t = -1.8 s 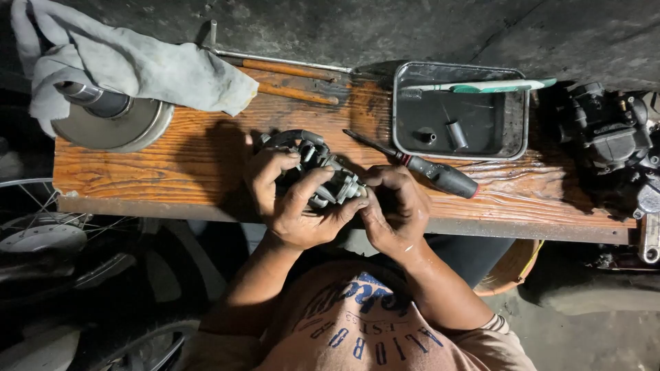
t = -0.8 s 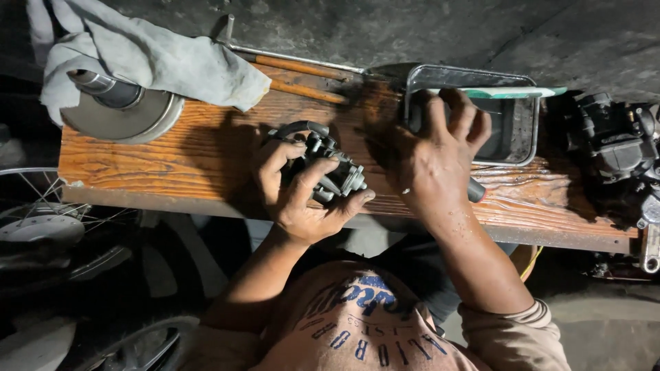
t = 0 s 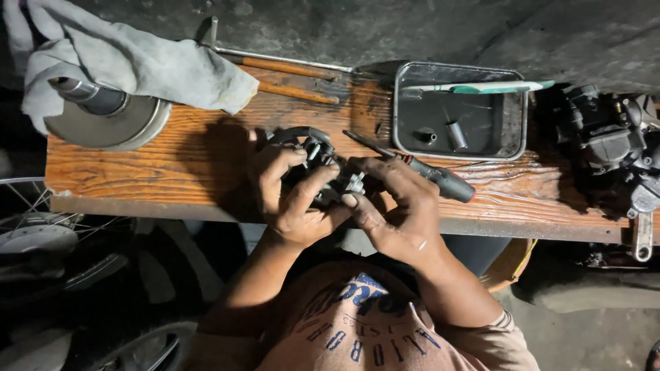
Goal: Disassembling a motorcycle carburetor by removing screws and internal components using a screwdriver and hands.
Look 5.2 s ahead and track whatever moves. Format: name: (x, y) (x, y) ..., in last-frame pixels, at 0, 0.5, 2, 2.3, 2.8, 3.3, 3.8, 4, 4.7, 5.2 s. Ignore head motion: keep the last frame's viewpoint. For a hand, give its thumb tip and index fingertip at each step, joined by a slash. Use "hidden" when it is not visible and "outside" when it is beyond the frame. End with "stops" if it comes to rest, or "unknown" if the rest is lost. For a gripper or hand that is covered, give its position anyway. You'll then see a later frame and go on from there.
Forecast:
small grey metal carburetor with black hose: (315, 171) (316, 169) (329, 163) stops
screwdriver with black and red handle: (425, 170) (425, 170) (423, 171) (446, 177) (440, 185) (433, 182) stops
small silver carburetor cap: (355, 185) (408, 160) (455, 118) stops
left hand: (355, 184)/(337, 168) (369, 194)/(334, 165) (355, 183)/(332, 150) (353, 178)/(331, 148) (363, 177)/(327, 145) (365, 177)/(328, 146) (365, 177)/(328, 143) (368, 176)/(331, 137) stops
right hand: (345, 191)/(355, 164) (406, 171)/(424, 151) (437, 192)/(462, 174) (473, 202)/(494, 182) (472, 204)/(486, 185) (461, 198)/(473, 180) (462, 192)/(467, 174) (465, 197)/(475, 165) (476, 208)/(503, 182) (483, 201)/(495, 173)

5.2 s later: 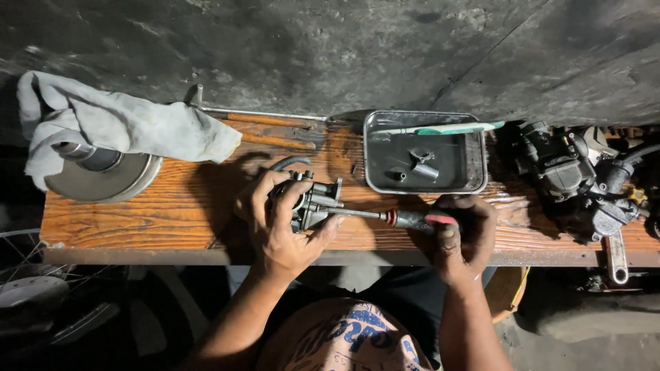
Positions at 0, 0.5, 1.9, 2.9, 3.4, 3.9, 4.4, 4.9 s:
right hand: (451, 232)/(460, 205) (455, 231)/(465, 197) (448, 236)/(475, 209) (457, 236)/(474, 213) (446, 234)/(478, 212) (447, 235)/(470, 214) (456, 230)/(463, 207) (467, 228)/(470, 201)

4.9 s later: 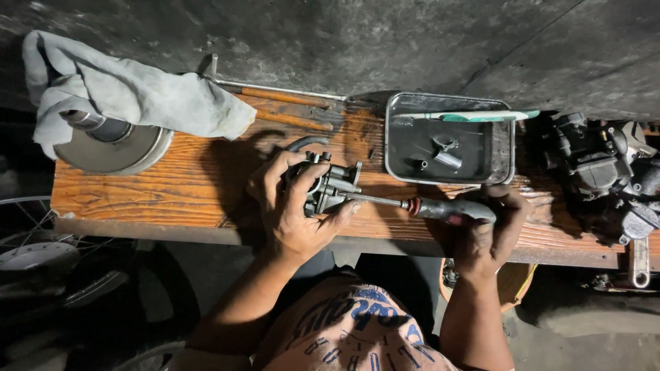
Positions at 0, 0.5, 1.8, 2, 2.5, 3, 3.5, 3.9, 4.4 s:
right hand: (490, 224)/(494, 195) (464, 235)/(499, 204) (473, 231)/(497, 200) (498, 225)/(493, 197) (475, 230)/(501, 201) (484, 230)/(500, 204) (472, 238)/(502, 212) (465, 232)/(492, 229) (467, 231)/(489, 239)

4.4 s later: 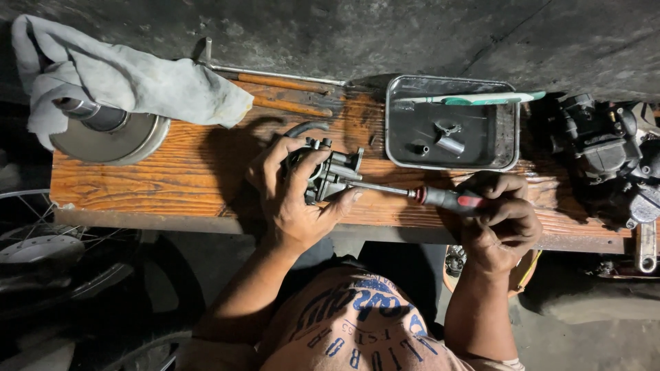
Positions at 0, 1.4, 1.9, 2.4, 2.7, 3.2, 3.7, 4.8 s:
small grey metal carburetor with black hose: (322, 171) (331, 163) (326, 160) (313, 174) (320, 182) (325, 191) stops
screwdriver with black and red handle: (430, 196) (455, 185) (454, 183) (439, 184) (442, 190) (440, 196) stops
left hand: (358, 186)/(324, 152) (363, 178)/(338, 118) (348, 176)/(313, 135) (337, 189)/(303, 145) (363, 204)/(329, 169) (359, 212)/(327, 173) (357, 210)/(326, 171) (358, 211)/(334, 178)
right hand: (469, 217)/(491, 225) (501, 216)/(522, 206) (501, 214)/(518, 205) (491, 216)/(507, 197) (495, 217)/(503, 197) (495, 222)/(502, 199) (496, 221)/(503, 202) (509, 214)/(503, 203)

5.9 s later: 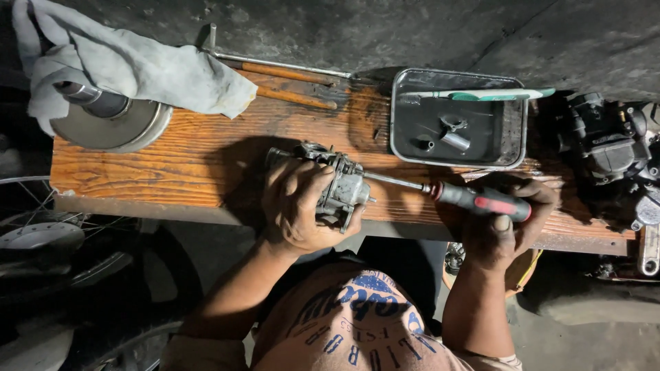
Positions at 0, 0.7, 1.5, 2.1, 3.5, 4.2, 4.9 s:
left hand: (364, 204)/(326, 173) (363, 203)/(328, 172) (366, 204)/(351, 178) (369, 205)/(336, 189) stops
right hand: (504, 220)/(519, 196) (500, 220)/(521, 194) (507, 215)/(510, 188) (496, 212)/(515, 186) (508, 213)/(517, 183) stops

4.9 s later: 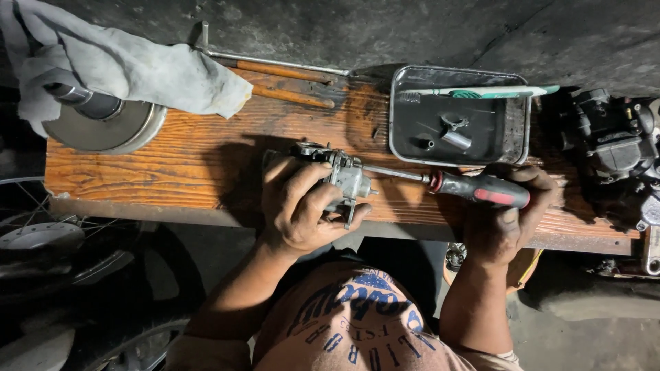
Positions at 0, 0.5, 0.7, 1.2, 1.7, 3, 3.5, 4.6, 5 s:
screwdriver with black and red handle: (447, 182) (445, 184) (445, 184) (446, 183) (447, 182) (403, 171) (376, 174) stops
left hand: (366, 205)/(333, 191) (366, 206)/(332, 189) (366, 204)/(333, 190) (366, 205)/(333, 190) (366, 205)/(333, 190) (358, 202)/(333, 198) (360, 206)/(340, 201) (348, 211)/(345, 205) (351, 210)/(346, 203)
right hand: (512, 214)/(518, 181) (498, 214)/(517, 187) (521, 214)/(515, 183) (502, 215)/(520, 185) (505, 210)/(519, 188) (435, 207)/(450, 192) (425, 203)/(435, 193) (370, 176)/(374, 173) (428, 139)/(439, 132)

